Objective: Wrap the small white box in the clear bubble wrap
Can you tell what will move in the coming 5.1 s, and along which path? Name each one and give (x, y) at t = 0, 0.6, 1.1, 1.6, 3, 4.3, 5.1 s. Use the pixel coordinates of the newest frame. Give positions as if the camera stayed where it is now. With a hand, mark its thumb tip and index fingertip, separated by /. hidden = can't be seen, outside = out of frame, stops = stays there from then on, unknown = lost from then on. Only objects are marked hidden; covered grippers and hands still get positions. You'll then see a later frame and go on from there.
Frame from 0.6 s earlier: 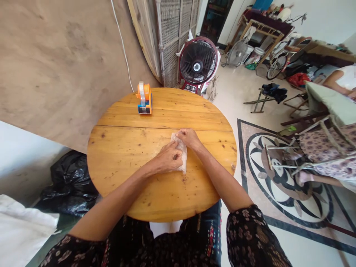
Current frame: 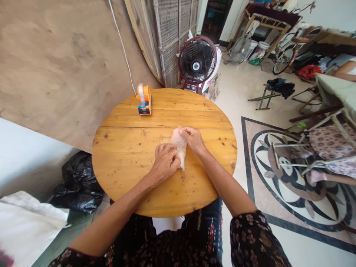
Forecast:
small white box in clear bubble wrap: (179, 148) (179, 151) (177, 159) (174, 162) (175, 166) (172, 151) (172, 150)
left hand: (177, 159)/(176, 161) (177, 159)/(176, 162) (177, 157)/(176, 162) (172, 173)/(173, 157) (175, 166)/(177, 156) (170, 149)/(170, 150) (171, 147)/(171, 146)
right hand: (180, 131)/(180, 135) (181, 139)/(180, 143) (182, 155)/(178, 155) (181, 164)/(176, 162) (180, 171)/(171, 171) (172, 153)/(172, 135) (172, 150)/(174, 134)

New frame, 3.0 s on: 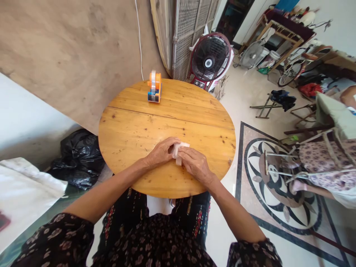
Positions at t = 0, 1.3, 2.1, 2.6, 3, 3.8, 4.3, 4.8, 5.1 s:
small white box in clear bubble wrap: (179, 153) (177, 140) stops
left hand: (178, 153)/(181, 144) (177, 137)/(175, 138) (178, 136)/(177, 136) (177, 137)/(176, 135) (178, 137)/(178, 135) (177, 140)/(177, 136) (177, 140)/(177, 135) stops
right hand: (184, 158)/(175, 157) (177, 141)/(179, 126) (177, 139)/(180, 125) (178, 138)/(181, 124) (179, 139)/(182, 125) (181, 127)/(180, 125) (185, 124)/(182, 127) (185, 126)/(184, 129) (182, 129)/(181, 131)

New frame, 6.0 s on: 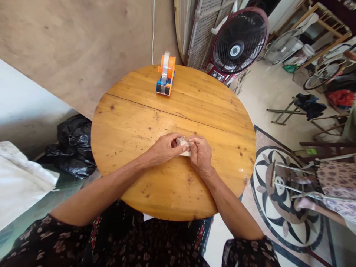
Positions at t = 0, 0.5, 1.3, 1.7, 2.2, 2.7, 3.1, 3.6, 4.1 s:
right hand: (192, 143)/(188, 143) (190, 148)/(185, 147) (201, 148)/(198, 141) (188, 161)/(193, 135) (187, 157)/(188, 142) (187, 156)/(188, 141) (187, 160)/(192, 135) (190, 158)/(194, 138) (188, 155)/(189, 141)

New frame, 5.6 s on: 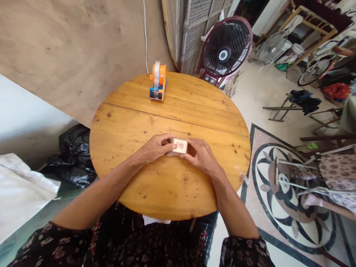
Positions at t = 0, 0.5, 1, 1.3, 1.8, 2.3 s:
left hand: (179, 147)/(181, 142) (175, 147)/(177, 137) (169, 134)/(170, 129) (163, 128)/(164, 126) (173, 146)/(172, 140) (173, 149)/(174, 143)
right hand: (181, 155)/(181, 141) (177, 158)/(179, 143) (184, 158)/(186, 134) (198, 145)/(195, 133) (177, 163)/(180, 139) (175, 159)/(177, 143)

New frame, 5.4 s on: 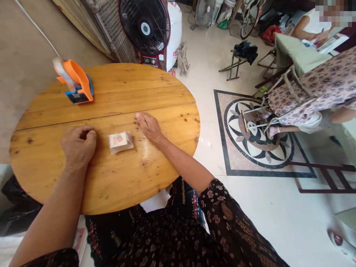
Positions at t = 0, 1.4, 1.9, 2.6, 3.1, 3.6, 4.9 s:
small white box in clear bubble wrap: (120, 142) (118, 143) (116, 145) (116, 145) (116, 145) (116, 145) (113, 146)
right hand: (136, 113)/(133, 119) (122, 152)/(119, 138) (123, 153)/(120, 136) (124, 153)/(119, 140) (109, 124)/(115, 123) (111, 137)/(115, 135) (113, 139)/(112, 137)

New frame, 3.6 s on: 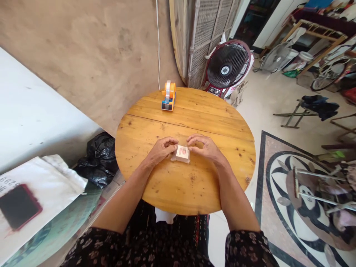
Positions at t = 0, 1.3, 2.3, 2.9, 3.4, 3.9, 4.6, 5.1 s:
left hand: (177, 147)/(178, 144) (177, 149)/(178, 144) (179, 153)/(182, 145) (172, 147)/(174, 142) (174, 147)/(175, 145) (177, 152)/(179, 153) stops
right hand: (188, 148)/(189, 147) (185, 149)/(185, 147) (184, 152)/(181, 154) (187, 151)/(188, 149) (188, 150)/(189, 148) (184, 160)/(184, 153) (185, 163)/(185, 155) (184, 164)/(184, 154)

